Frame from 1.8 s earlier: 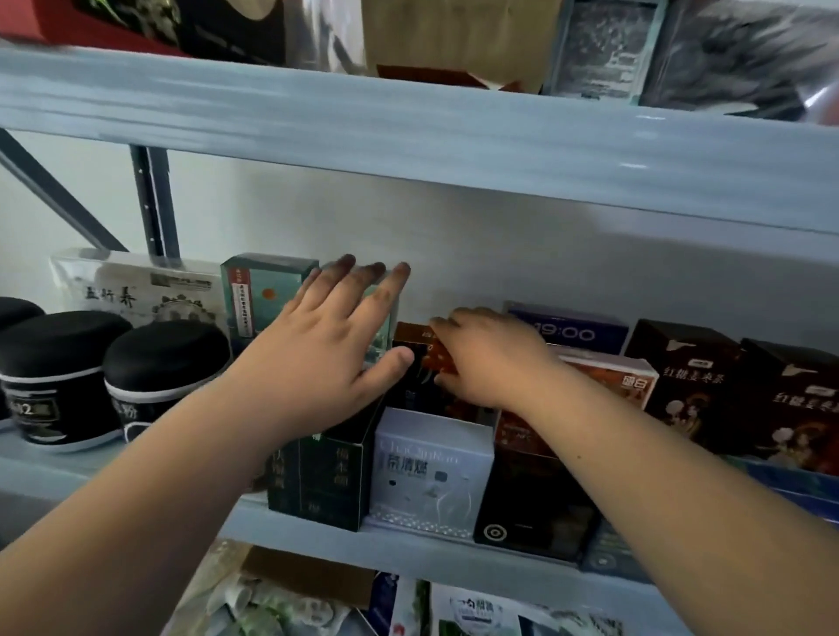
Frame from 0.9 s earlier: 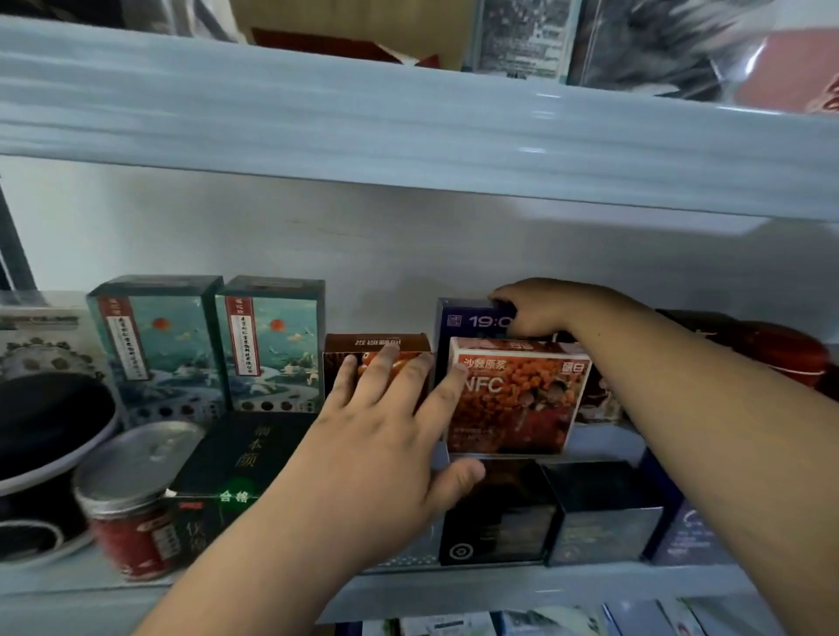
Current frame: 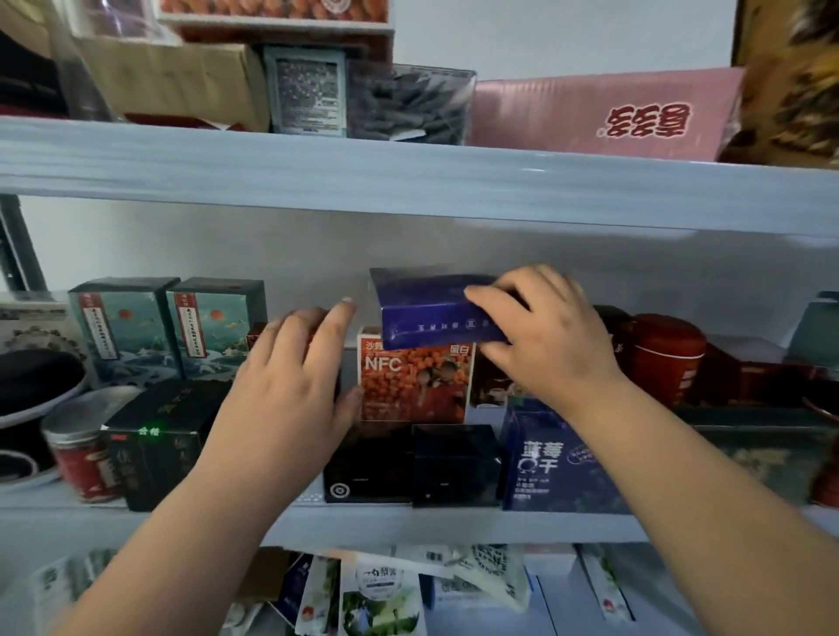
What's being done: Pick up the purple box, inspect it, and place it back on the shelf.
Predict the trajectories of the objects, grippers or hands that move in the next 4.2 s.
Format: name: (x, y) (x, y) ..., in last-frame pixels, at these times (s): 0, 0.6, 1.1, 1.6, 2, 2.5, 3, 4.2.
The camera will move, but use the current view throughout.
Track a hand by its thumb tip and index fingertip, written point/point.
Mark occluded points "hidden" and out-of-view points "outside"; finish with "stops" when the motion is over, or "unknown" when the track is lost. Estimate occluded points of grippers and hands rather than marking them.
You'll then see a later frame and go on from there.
purple 19:00 box: (439, 308) outside outside outside outside outside outside outside
left hand: (353, 394)/(336, 306) (571, 572)/(526, 483) outside/(549, 589) outside outside outside outside outside
right hand: (491, 329)/(483, 284) (716, 521)/(723, 406) outside outside outside outside outside outside

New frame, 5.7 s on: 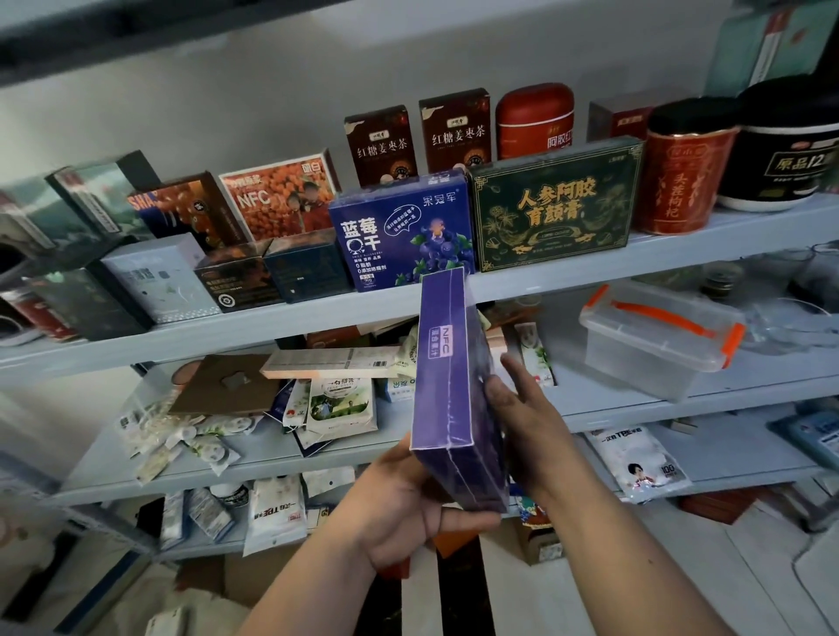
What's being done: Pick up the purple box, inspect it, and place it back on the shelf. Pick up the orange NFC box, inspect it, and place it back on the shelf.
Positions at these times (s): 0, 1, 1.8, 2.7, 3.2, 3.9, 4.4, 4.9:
purple 19:00 box: (456, 391) (295, 318) (117, 120) (220, 118) (270, 134) (231, 180) stops
orange NFC box: (281, 201) (281, 201) (281, 201) (281, 201) (281, 201) (255, 159) (221, 102) (219, 176)
left hand: (462, 454)/(482, 427) (254, 393)/(230, 332) (166, 225)/(105, 158) (191, 145)/(192, 120) (247, 167)/(261, 158) (222, 141)/(231, 110) (164, 116)/(155, 59) (147, 216)/(143, 187)
right hand: (477, 387)/(485, 349) (329, 320)/(288, 224) (193, 122)/(187, 67) (264, 125)/(259, 99) (289, 153)/(287, 147) (273, 92)/(268, 70) (279, 128)/(280, 68) (263, 127)/(281, 120)

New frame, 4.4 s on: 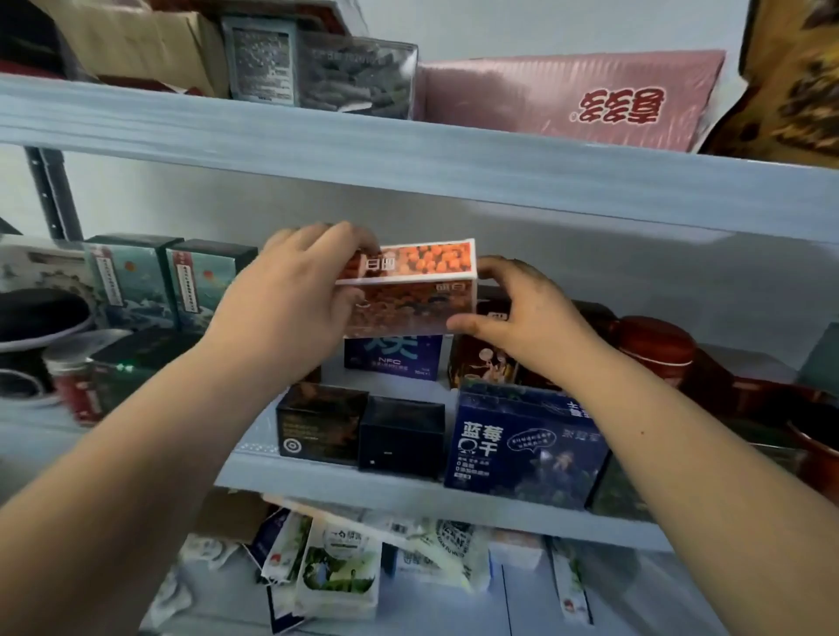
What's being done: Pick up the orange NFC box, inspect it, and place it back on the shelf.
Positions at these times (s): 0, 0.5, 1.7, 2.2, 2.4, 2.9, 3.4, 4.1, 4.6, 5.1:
orange NFC box: (409, 288) (425, 407) (252, 573) (227, 574) (215, 567) (243, 579) (260, 529) (305, 527) (320, 535) (356, 587)
left hand: (349, 286)/(369, 240) (338, 448)/(322, 381) (111, 597)/(118, 577) outside/(167, 564) outside/(204, 606) (82, 575)/(183, 570) (138, 571)/(181, 523) (183, 560)/(211, 541) (250, 593)/(270, 547) outside
right hand: (446, 320)/(460, 261) (509, 391)/(504, 364) (339, 551)/(268, 581) (215, 614)/(254, 528) outside/(205, 554) outside/(287, 557) (299, 597)/(327, 539) (360, 567)/(389, 501) (376, 563)/(369, 507) (415, 547)/(408, 516)

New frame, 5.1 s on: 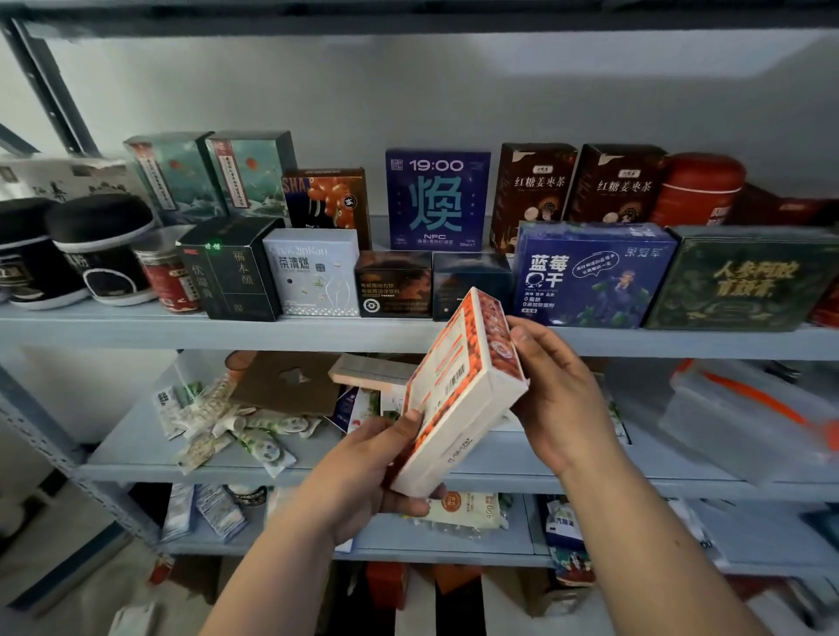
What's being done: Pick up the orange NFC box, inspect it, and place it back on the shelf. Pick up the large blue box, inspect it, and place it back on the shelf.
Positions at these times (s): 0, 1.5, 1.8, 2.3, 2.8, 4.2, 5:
orange NFC box: (455, 391) (382, 340) (436, 172) (433, 207) (434, 215) stops
large blue blueberry box: (589, 277) (589, 277) (589, 277) (589, 277) (589, 277) (635, 258) (617, 259)
left hand: (420, 416)/(428, 429) (331, 387)/(323, 316) (340, 307)/(316, 239) (424, 297)/(412, 231) (440, 306)/(430, 245) (593, 259)/(598, 202) (492, 289)/(491, 240)
right hand: (513, 336)/(497, 324) (403, 364)/(394, 293) (473, 197)/(477, 114) (436, 186)/(421, 150) (428, 207)/(419, 160) (672, 269)/(690, 203) (655, 280)/(635, 265)

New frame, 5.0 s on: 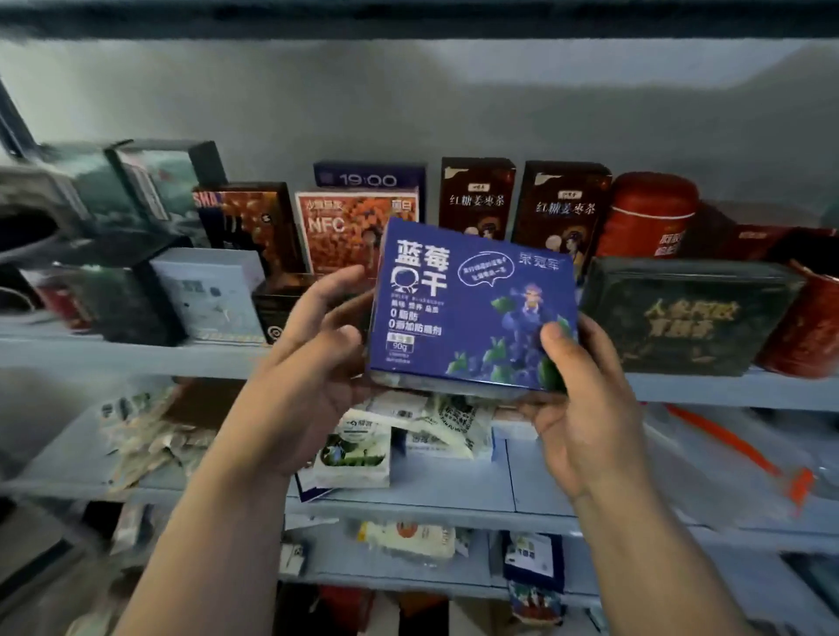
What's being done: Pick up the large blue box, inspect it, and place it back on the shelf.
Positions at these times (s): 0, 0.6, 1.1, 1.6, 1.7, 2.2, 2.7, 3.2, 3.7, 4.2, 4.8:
large blue blueberry box: (475, 312) (399, 393) (406, 398) (363, 440) (365, 443) (432, 468) (472, 448) (469, 414) (460, 409) (431, 398) (417, 422)
left hand: (354, 335)/(368, 277) (265, 361)/(316, 350) (289, 463)/(269, 395) (296, 395)/(283, 374) (319, 402)/(309, 391) (366, 443)/(407, 411) (325, 449)/(369, 422) (370, 488)/(374, 397) (381, 463)/(382, 374) (332, 417)/(343, 415) (332, 438)/(339, 414)
right hand: (544, 330)/(543, 305) (493, 423)/(469, 395) (461, 469)/(485, 379) (382, 593)/(396, 446) (368, 624)/(385, 443) (461, 503)/(486, 397) (490, 550)/(508, 431) (524, 431)/(511, 411) (520, 418)/(475, 428) (516, 400)/(515, 367) (506, 408)/(511, 356)

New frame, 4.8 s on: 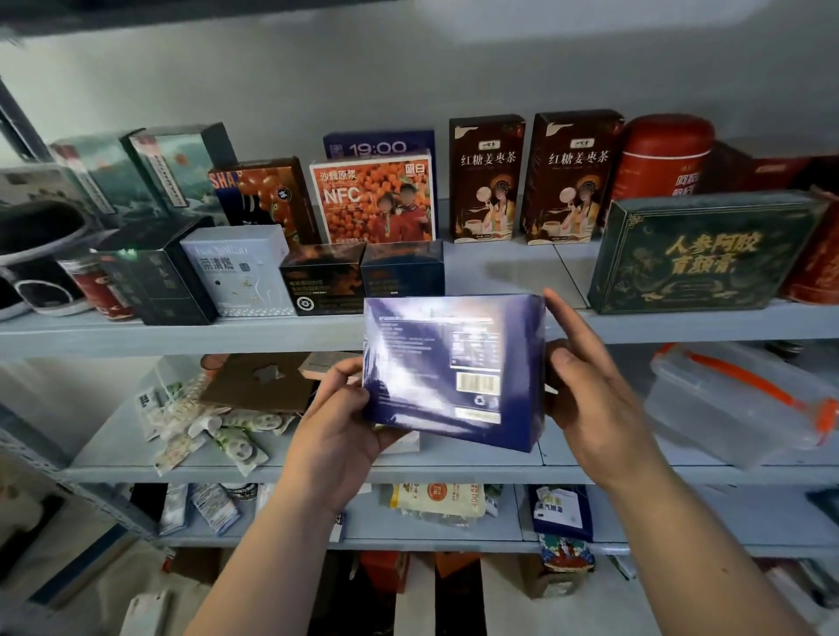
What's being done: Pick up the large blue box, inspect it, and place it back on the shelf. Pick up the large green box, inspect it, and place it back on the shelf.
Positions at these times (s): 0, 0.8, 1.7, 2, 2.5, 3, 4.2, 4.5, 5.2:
large blue blueberry box: (452, 370) (471, 362) (496, 315) (531, 275) (506, 268) (512, 249) stops
large green box with gold lettering: (705, 253) (705, 253) (705, 253) (705, 253) (705, 253) (705, 253) (769, 259) (806, 295) (817, 355)
left hand: (372, 392)/(379, 368) (415, 400)/(436, 386) (415, 351)/(424, 309) (424, 326)/(389, 251) (436, 313)/(411, 245) (424, 322)/(403, 259) (741, 222)/(739, 183) (740, 218)/(786, 186) (671, 356)/(688, 319)
right hand: (542, 342)/(542, 294) (529, 382)/(544, 287) (516, 323)/(513, 224) (525, 275)/(523, 176) (500, 263)/(492, 189) (498, 247)/(489, 168) (818, 287)/outside outside/(814, 261) outside

